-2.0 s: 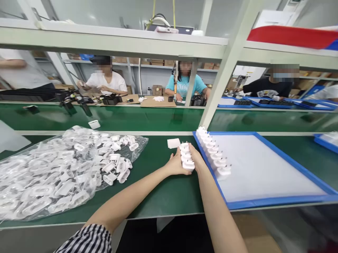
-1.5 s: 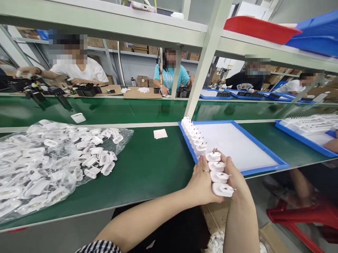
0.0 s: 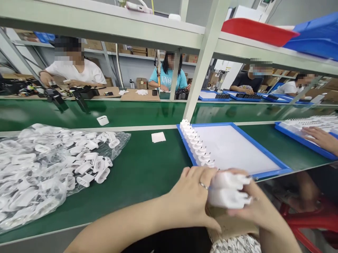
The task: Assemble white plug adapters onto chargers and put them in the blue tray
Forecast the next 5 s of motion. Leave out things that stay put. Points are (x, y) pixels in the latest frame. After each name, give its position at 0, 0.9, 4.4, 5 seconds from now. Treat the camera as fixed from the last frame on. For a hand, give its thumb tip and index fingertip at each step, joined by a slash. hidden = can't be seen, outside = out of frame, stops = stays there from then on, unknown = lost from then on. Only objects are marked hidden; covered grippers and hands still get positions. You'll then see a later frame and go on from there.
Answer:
row of white chargers: (228, 190) (188, 123) (185, 129) (185, 129)
white charger body: (102, 120) (115, 118) hidden (143, 174)
white two-pin plug cap: hidden hidden (153, 174) (150, 165)
left hand: (219, 225)/(215, 173) (118, 125)/(111, 121) (141, 176)/(144, 169) (148, 171)/(148, 161)
right hand: (225, 200)/(227, 168) (193, 130)/(191, 122) (149, 177)/(151, 172) (150, 166)/(148, 164)

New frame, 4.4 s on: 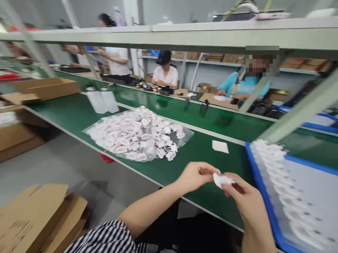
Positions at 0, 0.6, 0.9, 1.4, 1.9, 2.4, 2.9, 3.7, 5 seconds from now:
white charger body: hidden (211, 176) (210, 176) (210, 177) (210, 175) (211, 176) (220, 171) (234, 163) (234, 163)
white two-pin plug cap: (223, 181) (212, 170) (214, 169) (216, 173) (216, 171) (217, 171) (225, 167) (239, 159) (239, 159)
left hand: (215, 176)/(217, 171) (212, 174)/(212, 164) (210, 175)/(209, 168) (208, 175)/(211, 169) (209, 176)/(209, 167) (209, 174)/(210, 170) (173, 131)/(171, 130) (206, 152)/(201, 150) (198, 153)/(198, 147)
right hand: (222, 181)/(221, 176) (216, 170)/(213, 167) (215, 171)/(211, 166) (215, 172)/(212, 170) (216, 173)/(213, 172) (217, 175)/(215, 174) unknown

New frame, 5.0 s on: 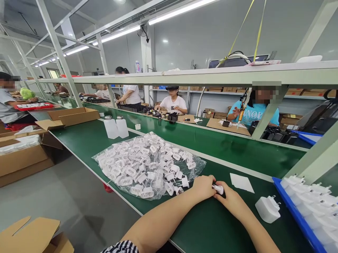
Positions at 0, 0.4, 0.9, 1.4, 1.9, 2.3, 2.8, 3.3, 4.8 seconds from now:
white two-pin plug cap: (218, 189) (225, 186) (223, 188) (222, 189) (219, 186) (219, 184) (219, 186) (223, 186) (224, 177)
left hand: (215, 191)/(214, 182) (219, 186)/(218, 183) (221, 185)/(222, 184) (218, 183)/(220, 183) (215, 181)/(217, 183) (214, 181)/(216, 182) (217, 186)/(217, 183) (216, 186)/(216, 183) (218, 186)/(219, 175)
right hand: (216, 192)/(213, 184) (222, 186)/(220, 181) (220, 187)/(217, 186) (222, 187)/(218, 185) (214, 185)/(214, 186) (214, 185)/(215, 185) (218, 187)/(214, 184) (216, 186)/(213, 184) (227, 177)/(224, 174)

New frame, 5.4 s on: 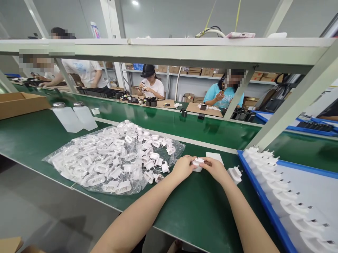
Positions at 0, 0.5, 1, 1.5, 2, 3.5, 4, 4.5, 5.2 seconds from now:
white charger body: (197, 168) (196, 168) (195, 170) (198, 177) (195, 174) (197, 172) (196, 174) (197, 176) (213, 185)
white two-pin plug cap: (199, 162) (198, 161) (199, 164) (201, 169) (198, 167) (199, 165) (200, 167) (206, 172) (216, 180)
right hand: (200, 163)/(197, 159) (200, 164)/(202, 167) (200, 165)/(202, 166) (199, 174)/(202, 172) (200, 172)/(203, 173) (201, 168)/(198, 163) (200, 171)/(202, 170) (201, 171)/(196, 168) (217, 185)/(218, 184)

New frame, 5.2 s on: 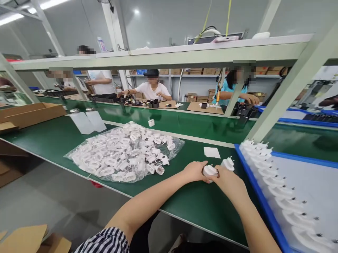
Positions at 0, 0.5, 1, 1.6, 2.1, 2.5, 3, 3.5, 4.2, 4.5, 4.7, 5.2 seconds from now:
white charger body: (208, 174) (227, 170) (229, 175) stops
white two-pin plug cap: (211, 169) (231, 165) (233, 169) stops
white charger body: (151, 123) (151, 123) (151, 123) (171, 121) (187, 144) (183, 166) (183, 166) (182, 166) (183, 167) (183, 167) (183, 167) (186, 174)
white two-pin plug cap: hidden hidden hidden hidden hidden (163, 169) (192, 150) (183, 160) (184, 161) (185, 161) (186, 162) (188, 168)
left hand: (210, 182)/(208, 161) (226, 180)/(228, 159) (202, 159)/(199, 147) (174, 124)/(169, 121) (184, 148)/(187, 141) (166, 170)/(169, 160) (191, 151)/(191, 148) (179, 166)/(182, 157) (181, 167)/(182, 161) (180, 168)/(181, 160) (179, 169)/(181, 159) (184, 176)/(184, 169)
right hand: (211, 173)/(213, 172) (226, 157)/(223, 158) (194, 158)/(197, 160) (190, 155)/(193, 161) (198, 149)/(197, 155) (196, 152)/(195, 158) (190, 155)/(188, 148) (186, 159)/(185, 157) (186, 162)/(185, 161) (186, 162)/(187, 166) (188, 162)/(189, 167) (191, 171)/(190, 173)

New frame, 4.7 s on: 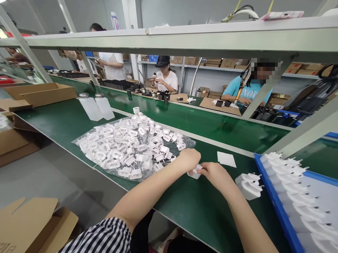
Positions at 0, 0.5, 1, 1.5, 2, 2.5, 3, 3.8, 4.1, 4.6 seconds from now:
white charger body: (194, 174) (197, 183) (248, 202) (258, 205) hidden hidden hidden hidden hidden hidden
white two-pin plug cap: (198, 168) (200, 176) (253, 196) (263, 199) hidden hidden hidden hidden hidden hidden
white two-pin plug cap: hidden hidden hidden hidden hidden (172, 142) (209, 157) (209, 159) (206, 162) (209, 157)
left hand: (190, 175)/(191, 163) (195, 185)/(195, 176) (251, 215)/(239, 168) (250, 207)/(245, 161) (171, 154)/(167, 149) (178, 142)/(175, 144) (206, 155)/(206, 150) (206, 158)/(208, 154) (206, 158)/(209, 157) (198, 140)/(192, 133)
right hand: (200, 168)/(201, 174) (204, 180)/(202, 182) (265, 249)/(255, 234) (232, 228)/(226, 217) (191, 168)/(190, 169) (189, 168)/(189, 163) (203, 157)/(205, 157) (205, 160)/(205, 156) (204, 163)/(202, 157) (204, 156)/(207, 155)

